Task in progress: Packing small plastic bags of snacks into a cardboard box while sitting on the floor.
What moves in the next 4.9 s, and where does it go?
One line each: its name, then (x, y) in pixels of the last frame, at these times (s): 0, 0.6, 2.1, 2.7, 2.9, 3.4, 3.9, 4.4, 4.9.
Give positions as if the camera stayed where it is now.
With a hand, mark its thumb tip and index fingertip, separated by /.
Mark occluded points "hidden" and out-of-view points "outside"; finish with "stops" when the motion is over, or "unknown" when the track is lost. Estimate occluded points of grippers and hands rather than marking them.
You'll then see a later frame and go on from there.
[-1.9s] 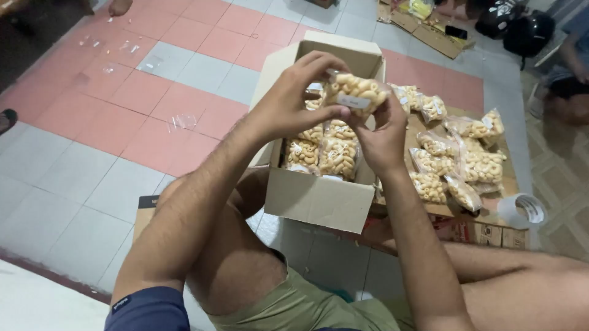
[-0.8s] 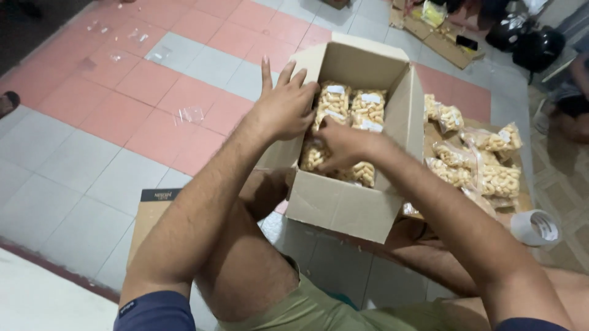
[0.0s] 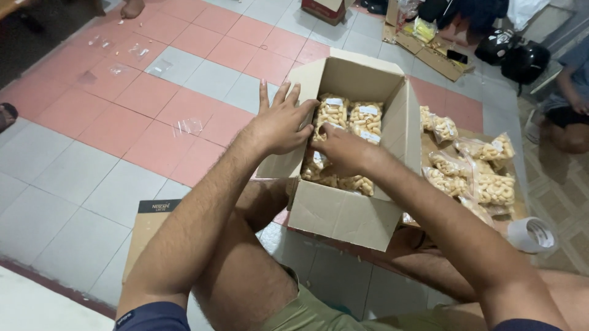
clear bag of macaroni snacks: hidden hidden (441, 177) (424, 119) (407, 116) (394, 88) (383, 114) (387, 115) (384, 128)
left hand: (311, 128)/(316, 102) (311, 128)/(315, 105) (341, 120)/(356, 100) (410, 106)/(408, 101) (407, 91)/(398, 96) (398, 102)/(393, 92) (373, 118)/(378, 99) (375, 123)/(378, 104) (378, 131)/(380, 116)
right hand: (324, 177)/(316, 153) (343, 165)/(332, 144) (449, 175)/(458, 166) (430, 139)/(433, 125) (401, 139)/(412, 127) (366, 143)/(385, 128) (403, 123)/(419, 108) (400, 124)/(404, 112) (396, 126)/(391, 124)

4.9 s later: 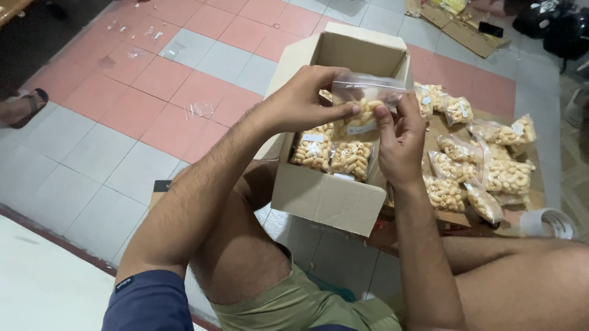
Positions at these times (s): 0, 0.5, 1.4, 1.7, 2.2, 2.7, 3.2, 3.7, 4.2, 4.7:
clear bag of macaroni snacks: (364, 106) (359, 105) (357, 104) (359, 105) (353, 112) (351, 119) (353, 122) (354, 109) (358, 94) (365, 95)
left hand: (356, 109)/(360, 92) (352, 102)/(351, 98) (350, 99)/(352, 95) (354, 104)/(352, 99) (356, 103)/(351, 100) (356, 114)/(355, 103) (359, 117)/(354, 106) (343, 97)/(348, 95) (350, 84)/(349, 54) (354, 105)/(353, 82)
right hand: (376, 103)/(372, 101) (366, 105)/(371, 100) (370, 103)/(370, 105) (373, 101)/(369, 101) (368, 106)/(367, 103) (373, 103)/(367, 102) (371, 106)/(366, 105) (371, 104)/(375, 85) (358, 116)/(376, 79) (339, 123)/(387, 72)

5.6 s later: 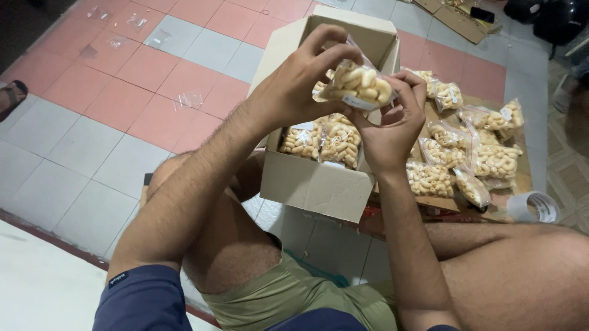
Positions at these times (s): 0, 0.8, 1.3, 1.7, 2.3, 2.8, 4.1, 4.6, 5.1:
clear bag of macaroni snacks: (361, 86) (363, 83) (358, 84) (341, 125) (333, 135) (330, 148) (340, 156) (345, 160) (345, 160)
left hand: (351, 105)/(358, 58) (336, 110)/(358, 58) (335, 112)/(347, 65) (325, 140)/(326, 109) (315, 154)/(303, 141) (310, 155)/(299, 148) (309, 151)/(298, 145) (315, 137)/(307, 137) (313, 118)/(317, 112)
right hand: (339, 101)/(373, 77) (349, 100)/(383, 75) (343, 103)/(406, 57) (324, 153)/(330, 92) (316, 164)/(320, 121) (327, 172)/(325, 133) (338, 161)/(332, 164) (401, 148)/(383, 131) (456, 144)/(450, 129)

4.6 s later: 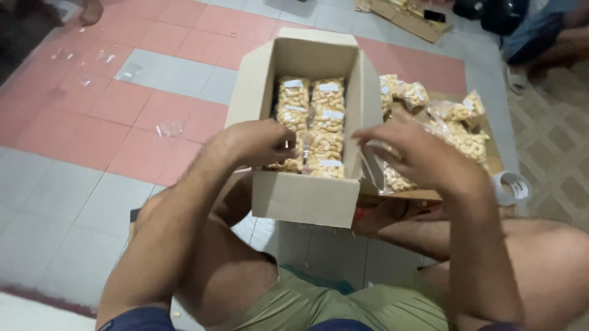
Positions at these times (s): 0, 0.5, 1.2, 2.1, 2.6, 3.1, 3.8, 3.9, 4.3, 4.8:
clear bag of macaroni snacks: hidden (385, 141) (377, 140) (374, 96) (377, 98) (370, 101) (376, 102) (378, 102) (377, 100) (371, 105)
left hand: (294, 155)/(286, 156) (289, 137)/(292, 132) (368, 191)/(355, 164) (374, 94)/(366, 74) (365, 101)/(359, 89) (354, 96)/(355, 88) (361, 100)/(357, 95) (362, 103)/(359, 97) (358, 110)/(362, 94) (351, 112)/(346, 113)
right hand: (373, 155)/(354, 141) (424, 142)/(416, 129) (387, 141)/(387, 131) (395, 99)/(378, 90) (385, 92)/(382, 89) (379, 95)/(376, 88) (361, 101)/(380, 83) (365, 97)/(382, 82) (365, 96)/(380, 81) (359, 103)/(375, 88)

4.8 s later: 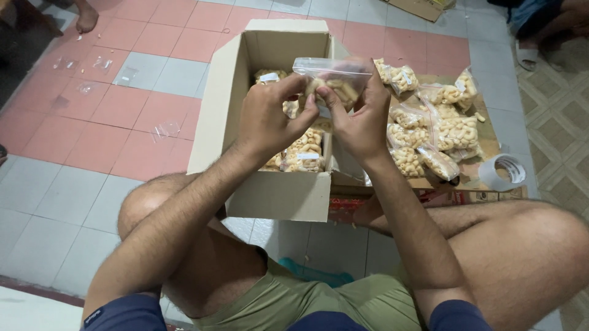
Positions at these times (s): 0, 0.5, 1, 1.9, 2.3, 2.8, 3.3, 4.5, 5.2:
clear bag of macaroni snacks: (331, 88) (330, 86) (333, 81) (317, 71) (314, 73) (310, 79) (309, 80) (315, 86) (325, 79)
left hand: (313, 98)/(310, 99) (316, 93)/(317, 83) (320, 82)/(314, 66) (296, 63)/(298, 59) (290, 62)/(293, 66) (277, 61)/(274, 29) (290, 60)/(290, 48) (292, 66)/(303, 68) (313, 109)/(309, 63)
right hand: (318, 87)/(333, 70) (332, 77)/(335, 68) (348, 68)/(337, 66) (315, 96)/(332, 49) (304, 102)/(329, 48) (306, 96)/(327, 57) (304, 99)/(327, 59) (306, 103)/(327, 64) (307, 105)/(342, 52)

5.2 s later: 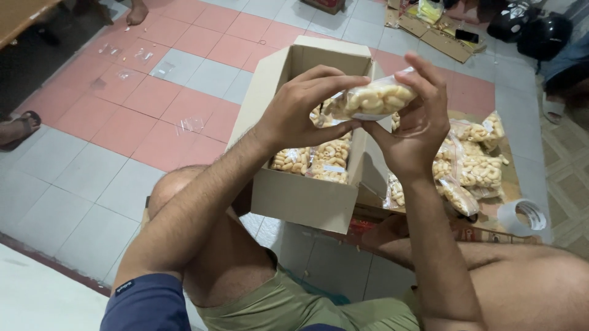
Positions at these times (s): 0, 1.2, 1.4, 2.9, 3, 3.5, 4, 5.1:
clear bag of macaroni snacks: (377, 97) (370, 96) (369, 96) (280, 157) (279, 157) (281, 156) (280, 158) hidden
left hand: (359, 123)/(365, 81) (354, 116)/(351, 80) (354, 115)/(350, 79) (278, 133)/(268, 138) (278, 133)/(267, 138) (274, 134)/(268, 135) (276, 135)/(270, 134) (319, 217)/(284, 190)
right hand: (356, 118)/(399, 76) (349, 108)/(387, 76) (349, 109)/(386, 76) (278, 169)/(275, 143) (279, 168)/(273, 144) (276, 168)/(281, 160) (281, 175)/(278, 157) unknown

